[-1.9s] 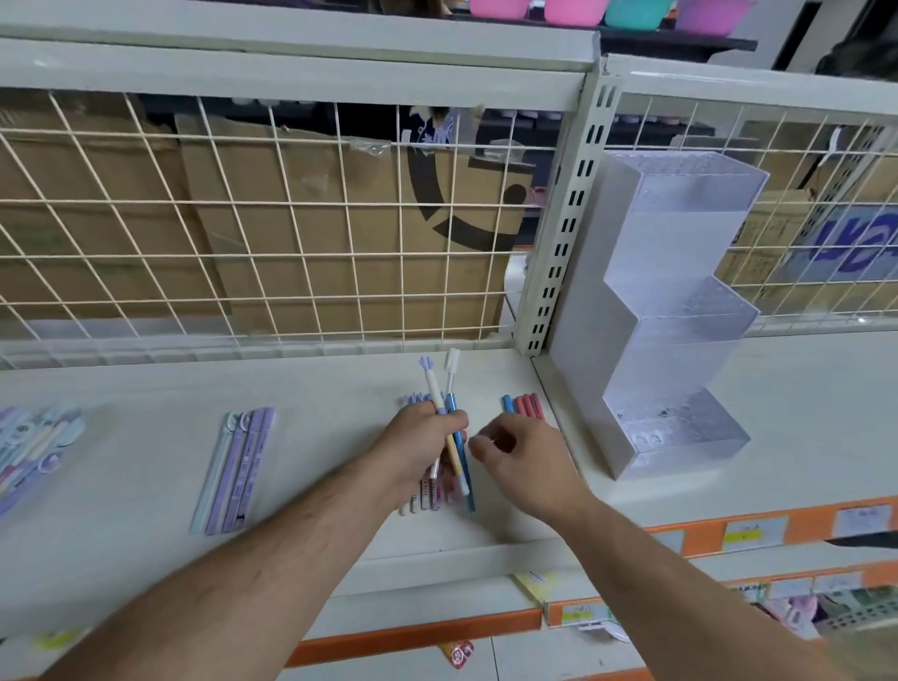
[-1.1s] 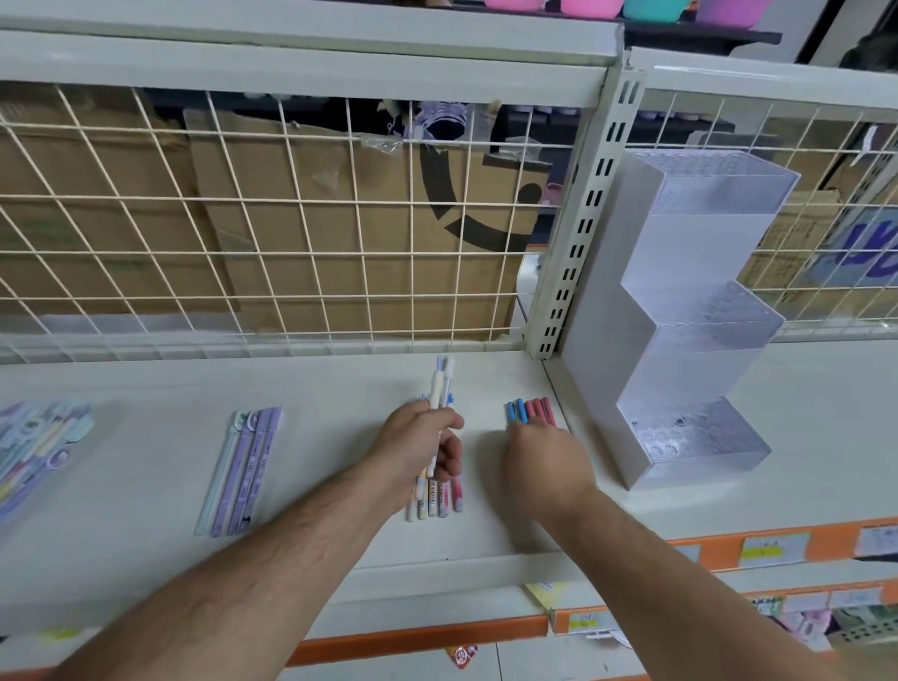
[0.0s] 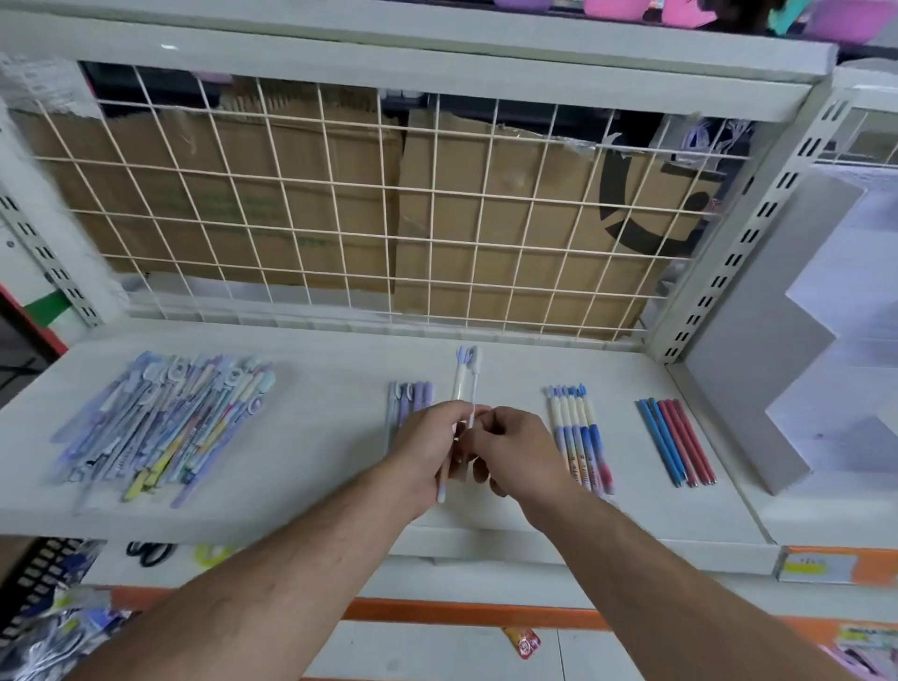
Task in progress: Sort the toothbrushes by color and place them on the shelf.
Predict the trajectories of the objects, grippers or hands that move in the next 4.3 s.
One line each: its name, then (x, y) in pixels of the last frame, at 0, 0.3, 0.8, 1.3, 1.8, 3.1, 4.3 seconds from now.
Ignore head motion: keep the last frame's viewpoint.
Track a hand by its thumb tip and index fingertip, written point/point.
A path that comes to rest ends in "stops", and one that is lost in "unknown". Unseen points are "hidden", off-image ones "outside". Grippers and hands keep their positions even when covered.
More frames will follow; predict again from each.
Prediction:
cream toothbrush with blue tip: (453, 418) (460, 423) (538, 432) (557, 440) (550, 437) stops
white toothbrush: (471, 407) (496, 410) (573, 424) (580, 420) (438, 419) (372, 402) hidden
left hand: (486, 415)/(493, 424) (473, 423)/(475, 433) (545, 443)/(531, 437) (549, 432)/(549, 431) (410, 415)/(417, 415) (256, 430)/(256, 427) (378, 414)/(371, 423)
right hand: (472, 445)/(471, 448) (490, 435)/(494, 441) (584, 448)/(587, 450) (592, 441)/(595, 444) (445, 448)/(445, 445) (357, 425)/(350, 426) (401, 448)/(398, 445)

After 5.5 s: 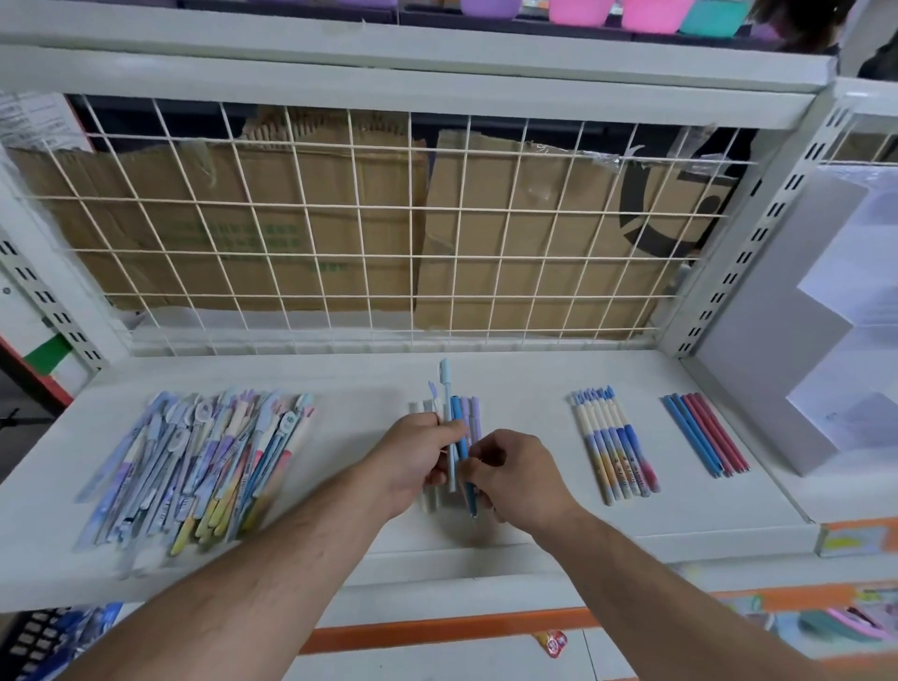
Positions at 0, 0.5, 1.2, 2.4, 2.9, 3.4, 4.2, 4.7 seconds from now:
solid blue pen: (464, 454) (640, 428) (674, 416) (683, 434) stops
cream toothbrush with lavender tip: (436, 411) (589, 447) (625, 424) (561, 446) (565, 435) (576, 418) (579, 447) (579, 447)
pale blue toothbrush: (449, 424) (573, 417) (618, 408) (551, 411) (490, 388) (519, 426) (417, 455) (405, 462)
left hand: (462, 425)/(468, 435) (588, 427)/(591, 437) (632, 411)/(627, 415) (569, 427)/(570, 429) (507, 391)/(499, 405) (528, 425)/(526, 427) (418, 462)/(417, 459) (404, 458)/(401, 454)
right hand: (465, 462)/(468, 464) (650, 440)/(646, 430) (688, 427)/(691, 425) (548, 472)/(573, 448) (576, 455)/(576, 461) (593, 435)/(589, 432) (492, 432)/(491, 444) (487, 437)/(487, 448)

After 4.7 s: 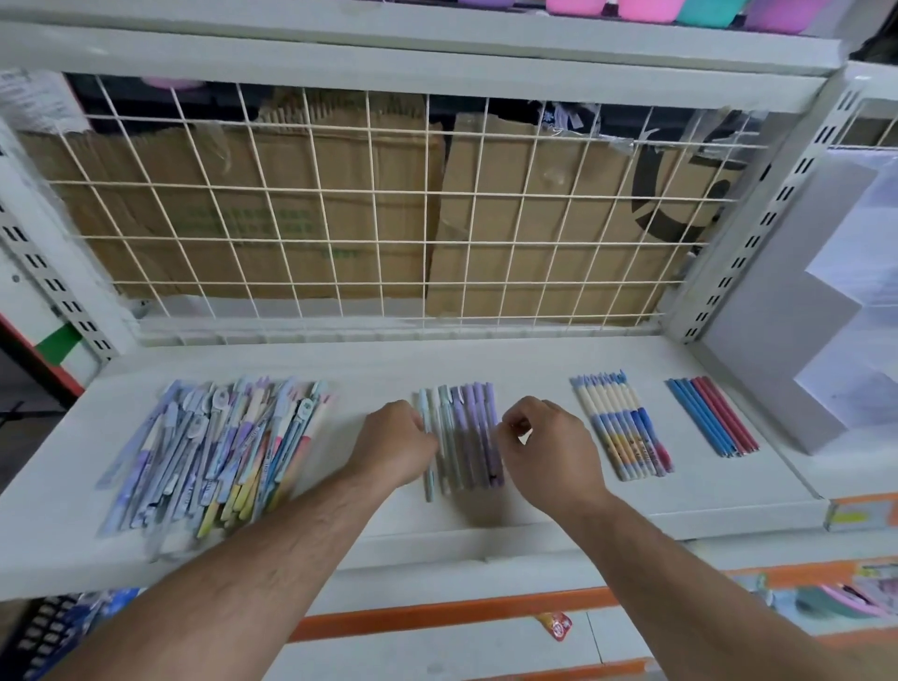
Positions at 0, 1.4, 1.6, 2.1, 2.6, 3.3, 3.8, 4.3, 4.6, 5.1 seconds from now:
pale blue toothbrush: (425, 447) (423, 422) stops
solid blue pen: hidden hidden hidden hidden (368, 436) (474, 439) (649, 410) (682, 400) (684, 399) (690, 420)
cream and yellow toothbrush with pink tip: hidden hidden hidden hidden (350, 438) (450, 446) (605, 425) (630, 411) (628, 413) (588, 415)
pale blue toothbrush with round head: hidden hidden hidden hidden (346, 406) (458, 407) (616, 396) (645, 386) (645, 391) (602, 390)
pale blue toothbrush with round head: hidden hidden hidden hidden hidden hidden hidden (652, 463) (650, 467) (606, 474)
left hand: (424, 442)/(422, 438) (303, 442)/(291, 427) (308, 443)/(303, 445) (313, 466)/(317, 438) (359, 433)/(361, 440) (456, 445)/(462, 443) (617, 412)/(617, 419) (646, 400)/(642, 405) (647, 404)/(642, 410) (608, 411)/(602, 413)
right hand: (508, 421)/(508, 431) (413, 432)/(411, 425) (407, 434)/(407, 430) (408, 444)/(408, 445) (363, 453)/(379, 445) (479, 469)/(472, 460) (662, 435)/(656, 424) (698, 434)/(681, 431) (693, 428)/(684, 431) (614, 419)/(628, 413)

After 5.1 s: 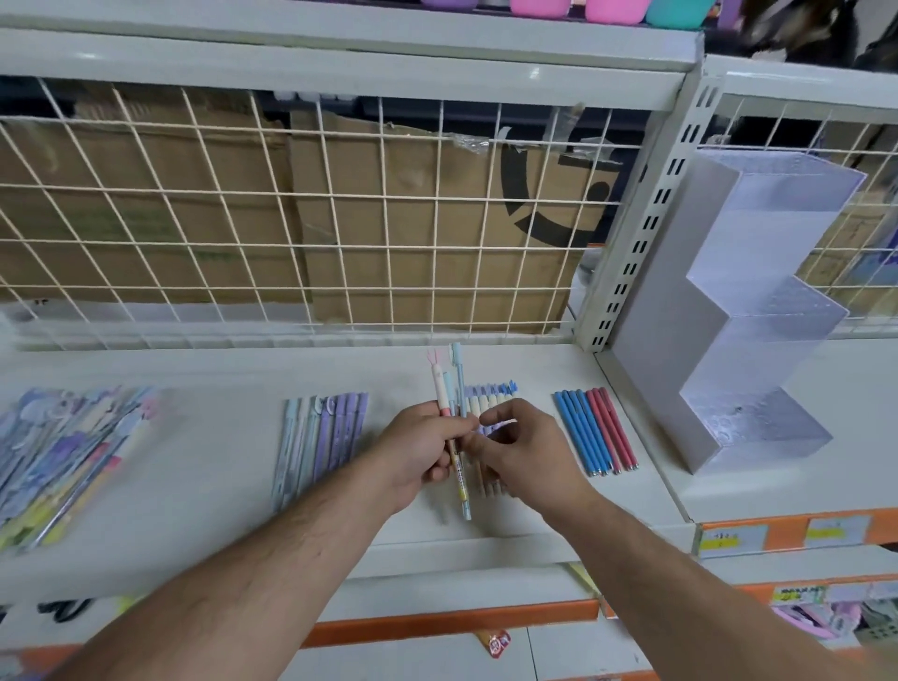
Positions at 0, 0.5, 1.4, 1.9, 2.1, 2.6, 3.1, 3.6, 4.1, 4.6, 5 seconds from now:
cream and yellow toothbrush with pink tip: (450, 428) (334, 449) (211, 462) (218, 445) (218, 448) (263, 433) (416, 434) (458, 417) (455, 446) stops
pale blue toothbrush with round head: (462, 402) (352, 429) (258, 447) (248, 420) (248, 420) hidden hidden hidden hidden hidden hidden
pale blue toothbrush with round head: (463, 491) (345, 507) (224, 483) (242, 456) (249, 431) (253, 441) (258, 451) stops
left hand: (468, 424)/(469, 426) (353, 446)/(355, 447) (233, 453)/(243, 458) (236, 437)/(244, 449) (232, 438)/(239, 448) (280, 425)/(276, 438) (393, 430)/(396, 419) (409, 434)/(411, 429) (330, 445)/(332, 452) (146, 460)/(133, 437) (117, 463)/(114, 446)
right hand: (461, 433)/(480, 427) (356, 464)/(360, 436) (261, 469)/(278, 447) (243, 468)/(247, 439) (249, 456)/(252, 443) (266, 444)/(264, 447) (418, 447)/(419, 427) (473, 454)/(464, 447) (352, 447)/(363, 434) (196, 457)/(212, 435) (164, 451)/(181, 429)

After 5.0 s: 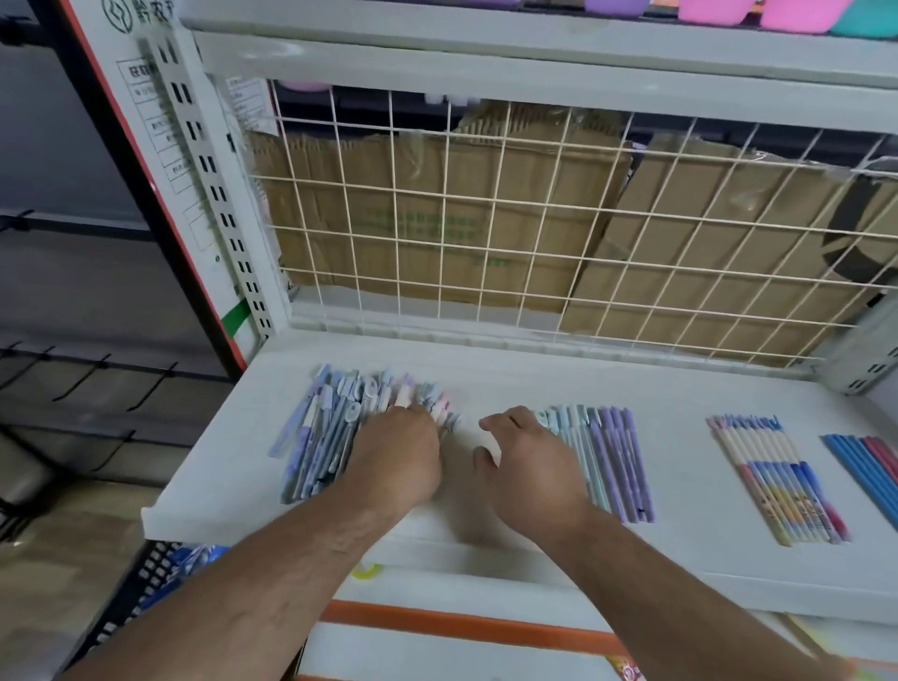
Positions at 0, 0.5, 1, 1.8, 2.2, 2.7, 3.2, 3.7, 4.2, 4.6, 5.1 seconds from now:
solid blue pen: hidden hidden (532, 431) (775, 465) (876, 467) (888, 473) (886, 484) stops
cream and yellow toothbrush with pink tip: hidden hidden (523, 468) (765, 498) (825, 494) (833, 489) (818, 494) (736, 458) (724, 442) (745, 463) (745, 463)
pale gray-blue toothbrush: hidden hidden hidden hidden hidden hidden (788, 427) (684, 437) (676, 459) (701, 442) (664, 450)
lavender toothbrush: hidden hidden (505, 417) (725, 457) (778, 455) (788, 455) (762, 455) (665, 453) (651, 444) (670, 437) (608, 430)
cream and yellow toothbrush with pink tip: hidden hidden (509, 444) (736, 484) (792, 481) (802, 478) (779, 475) (679, 472) (662, 466) (685, 460) (624, 449)
cream and yellow toothbrush with pink tip: hidden hidden hidden hidden hidden hidden hidden (690, 495) (674, 484) (656, 477) (632, 467)
left hand: (422, 447)/(414, 430) (430, 456)/(437, 447) (529, 430)/(533, 438) (752, 467)/(760, 474) (807, 463)/(818, 471) (819, 462)/(823, 464) (809, 461)/(809, 462) (709, 451)/(697, 457) (685, 445)/(688, 455) (718, 445)/(713, 451) (642, 430)/(643, 431)
right hand: (483, 444)/(482, 424) (498, 445)/(500, 426) (535, 447)/(539, 448) (783, 490)/(792, 485) outside/(890, 490) outside (815, 479)/(821, 480) (733, 480)/(734, 452) (736, 462)/(724, 455) (707, 465)/(724, 467) (666, 460)/(673, 446)

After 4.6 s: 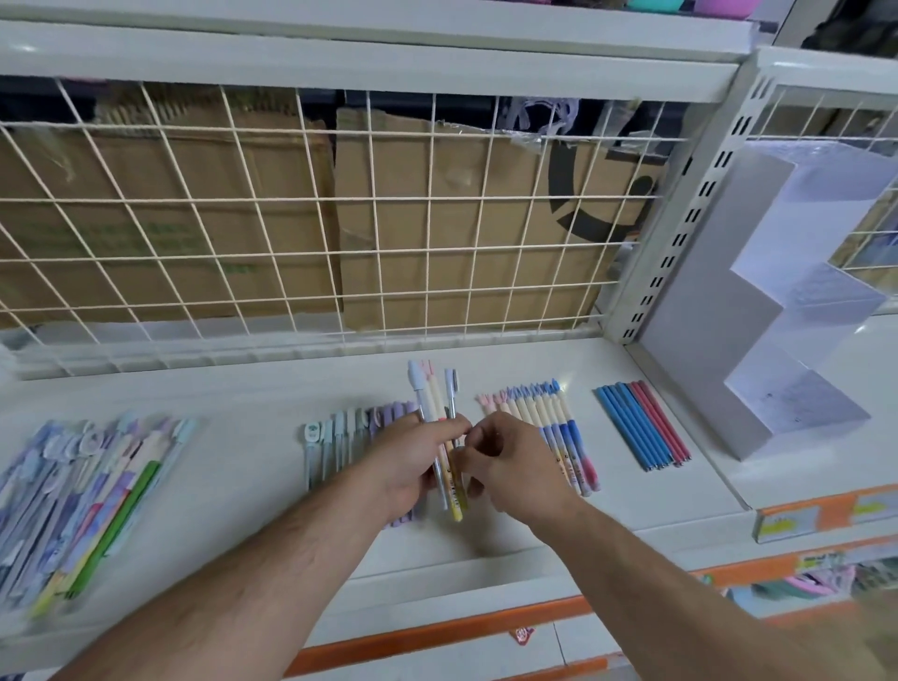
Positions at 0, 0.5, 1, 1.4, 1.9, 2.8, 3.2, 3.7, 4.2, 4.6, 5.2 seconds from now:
pale gray-blue toothbrush: (455, 428) (415, 445) (318, 474) (293, 458) hidden hidden (297, 474) stops
lavender toothbrush: (429, 428) (362, 435) (241, 459) (217, 467) (243, 461) (271, 462) (272, 473) (273, 487) stops
cream and yellow toothbrush with pink tip: (443, 449) (381, 452) (268, 478) (241, 484) (258, 466) (224, 468) (263, 464) (438, 446) (490, 422) (503, 420) (503, 420)
cream and yellow toothbrush with pink tip: (415, 473) (390, 469) (257, 491) (231, 502) (224, 491) (214, 473) (245, 464) (394, 444) (453, 450) (501, 444) (497, 439)
left hand: (470, 428)/(472, 433) (399, 427)/(398, 429) (284, 453)/(277, 459) (256, 458)/(252, 475) (284, 432)/(281, 461) (226, 452)/(237, 457) (262, 445)/(268, 454) (407, 423)/(409, 440) (456, 432)/(454, 450) (501, 435)/(503, 453) (488, 436)/(491, 421)
right hand: (458, 451)/(472, 449) (418, 455)/(422, 440) (330, 478)/(330, 458) (295, 480)/(291, 470) (262, 488)/(265, 478) (276, 473)/(274, 448) (301, 473)/(288, 493) (434, 447)/(436, 425) (515, 454)/(498, 459) (505, 443)/(506, 430) (514, 438)/(517, 450)

